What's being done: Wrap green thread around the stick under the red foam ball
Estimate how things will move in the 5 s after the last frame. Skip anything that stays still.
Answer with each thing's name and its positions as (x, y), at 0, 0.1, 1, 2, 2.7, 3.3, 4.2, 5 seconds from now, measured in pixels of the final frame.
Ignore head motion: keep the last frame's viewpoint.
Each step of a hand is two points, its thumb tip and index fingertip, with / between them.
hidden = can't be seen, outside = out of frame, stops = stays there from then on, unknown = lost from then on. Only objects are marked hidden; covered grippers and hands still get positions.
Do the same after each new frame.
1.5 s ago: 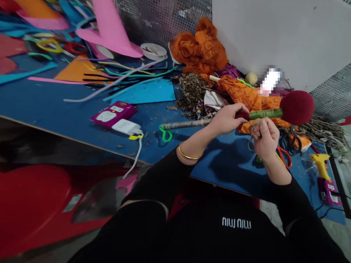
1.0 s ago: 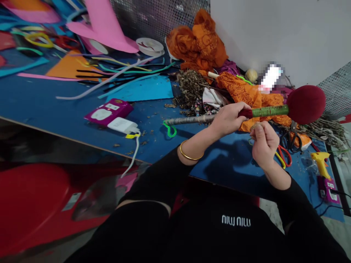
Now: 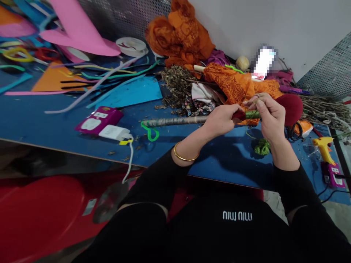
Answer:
stick with red foam ball: (230, 116) (231, 116) (229, 117) (230, 105) (232, 106) (231, 110) (230, 120) (228, 119)
left hand: (239, 120)/(242, 116) (239, 120)/(243, 117) (237, 119)/(242, 115) (235, 111)/(239, 102) (239, 110)/(241, 103) (236, 112)/(240, 106) (240, 122)/(242, 118) (238, 121)/(243, 118)
right hand: (256, 100)/(248, 110) (255, 100)/(248, 110) (254, 98)/(251, 109) (254, 106)/(255, 107) (253, 102)/(250, 117) (252, 103)/(249, 118) (255, 97)/(248, 107) (255, 95)/(251, 106)

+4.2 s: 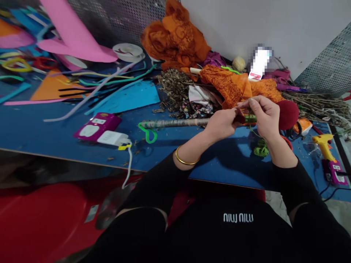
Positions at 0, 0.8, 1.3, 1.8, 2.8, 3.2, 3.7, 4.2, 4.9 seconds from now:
stick with red foam ball: (228, 121) (226, 120) (217, 111) (229, 108) (226, 109) (230, 111) (222, 115) (224, 118) (227, 119)
left hand: (238, 123)/(240, 118) (236, 121)/(241, 119) (228, 115)/(233, 109) (233, 114)/(234, 105) (234, 115)/(237, 106) (233, 114)/(239, 107) (232, 118)/(235, 112) (234, 121)/(237, 114) (234, 121)/(237, 116)
right hand: (250, 97)/(244, 107) (251, 95)/(248, 106) (293, 88)/(292, 97) unknown

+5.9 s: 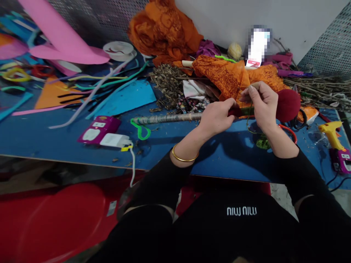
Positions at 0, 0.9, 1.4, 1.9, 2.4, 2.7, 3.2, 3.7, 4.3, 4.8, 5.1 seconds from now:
stick with red foam ball: (225, 114) (218, 112) (213, 105) (216, 99) (216, 96) (224, 99) (224, 102) (222, 109) (223, 112) stops
small bundle of green thread: (263, 143) (263, 143) (270, 144) (265, 128) (269, 126) (266, 126) (261, 126) (256, 126) (259, 126) stops
left hand: (233, 116)/(236, 109) (231, 114)/(236, 106) (226, 108)/(230, 101) (227, 104)/(229, 94) (225, 100)/(228, 91) (231, 103)/(235, 94) (231, 104)/(234, 98) (234, 110)/(236, 105) (232, 114)/(237, 109) (235, 118)/(239, 110) (236, 120)/(240, 109)
right hand: (249, 84)/(245, 94) (244, 88)/(248, 97) (293, 75)/(291, 73) (244, 99)/(247, 98) (233, 112)/(230, 119) (242, 96)/(242, 112) (245, 96)/(243, 112) (249, 88)/(243, 101) (252, 78)/(247, 90) (245, 82)/(246, 94) (244, 83)/(243, 94)

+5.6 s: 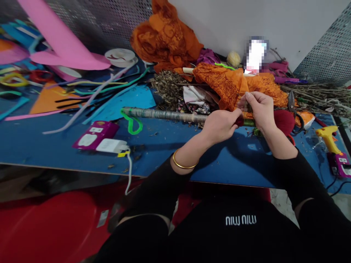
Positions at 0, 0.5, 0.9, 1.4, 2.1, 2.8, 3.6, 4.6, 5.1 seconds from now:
stick with red foam ball: (222, 120) (223, 119) (214, 111) (226, 108) (223, 102) (226, 111) (224, 117) (222, 117) (210, 110)
small bundle of green thread: (257, 131) (257, 131) (264, 131) hidden hidden hidden (259, 140) (261, 139) (264, 137)
left hand: (235, 124)/(237, 116) (234, 122)/(240, 118) (227, 114)/(233, 108) (230, 115)/(234, 103) (229, 107)/(232, 97) (233, 111)/(234, 107) (235, 117)/(237, 114) (234, 120)/(240, 112) (224, 112)/(231, 103)
right hand: (243, 89)/(242, 99) (242, 93)/(245, 102) (264, 103)/(272, 110) unknown

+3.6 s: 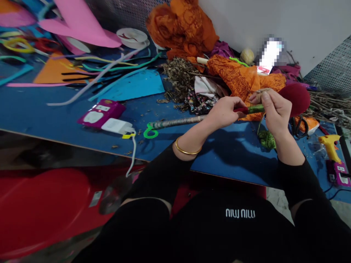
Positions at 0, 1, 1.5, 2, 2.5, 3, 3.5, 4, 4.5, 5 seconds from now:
stick with red foam ball: (233, 113) (230, 113) (221, 104) (235, 102) (233, 97) (242, 101) stops
left hand: (243, 115)/(246, 112) (242, 117)/(249, 110) (234, 108)/(241, 100) (239, 108)/(247, 99) (238, 101)/(245, 92) (245, 104)/(246, 91) (244, 108)/(248, 93) (253, 101)/(249, 82) (244, 107)/(250, 96) (242, 111)/(248, 104)
right hand: (263, 93)/(252, 106) (254, 91)/(251, 104) (303, 88)/(302, 96) unknown

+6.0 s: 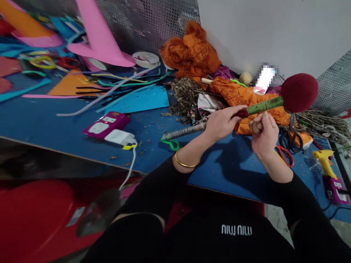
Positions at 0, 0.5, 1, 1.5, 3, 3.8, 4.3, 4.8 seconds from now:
stick with red foam ball: (240, 114) (235, 118) (232, 126) (231, 128) (232, 128) (227, 117) (235, 114) (234, 110)
small bundle of green thread: hidden hidden (263, 142) (263, 142) (263, 142) (274, 151) (270, 150) (273, 146)
left hand: (239, 118)/(246, 105) (239, 120)/(244, 114) (240, 129)/(244, 125) (240, 131)/(244, 126) (241, 131)/(248, 128) (235, 121)/(241, 117) (236, 119)/(242, 111) (234, 115)/(240, 107)
right hand: (267, 109)/(257, 121) (262, 114)/(253, 125) (258, 114)/(251, 114) (259, 112)/(249, 116) (252, 114)/(250, 119) (299, 102)/(297, 111) (255, 112)/(251, 109) (241, 129)/(237, 135)

